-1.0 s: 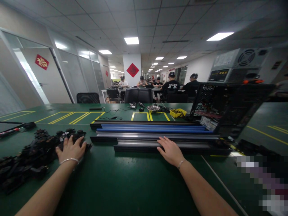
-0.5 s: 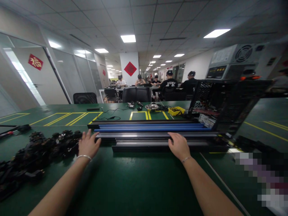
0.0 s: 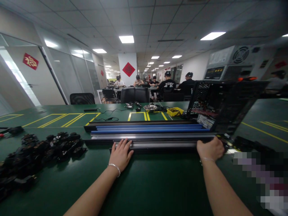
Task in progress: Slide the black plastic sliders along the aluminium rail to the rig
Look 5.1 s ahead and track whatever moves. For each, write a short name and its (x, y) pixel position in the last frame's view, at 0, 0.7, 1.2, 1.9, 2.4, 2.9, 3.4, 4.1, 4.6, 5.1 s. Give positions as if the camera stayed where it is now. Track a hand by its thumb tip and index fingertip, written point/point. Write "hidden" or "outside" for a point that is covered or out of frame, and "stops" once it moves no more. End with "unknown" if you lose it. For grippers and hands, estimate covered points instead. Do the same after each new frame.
black plastic slider: hidden (207, 141) (203, 141) (198, 141) (192, 140) (188, 141) (184, 140) (179, 141) (175, 141) (171, 142)

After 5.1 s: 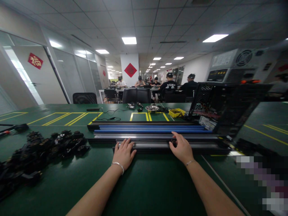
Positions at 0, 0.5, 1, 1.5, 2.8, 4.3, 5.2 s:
black plastic slider: (174, 142) (171, 142) (165, 143) (160, 143) (150, 143) (137, 143) (128, 143)
right hand: (172, 142)/(172, 132) (169, 144)/(168, 133) (166, 146)/(164, 137) (164, 147)/(161, 141) (164, 153)/(154, 143) (168, 153)/(159, 139) (168, 153)/(159, 139)

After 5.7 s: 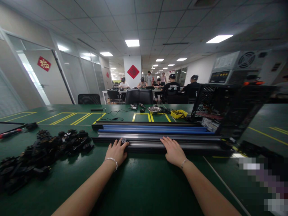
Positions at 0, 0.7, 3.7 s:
left hand: (125, 153)/(128, 143) (119, 152)/(122, 143) (139, 149)/(139, 143)

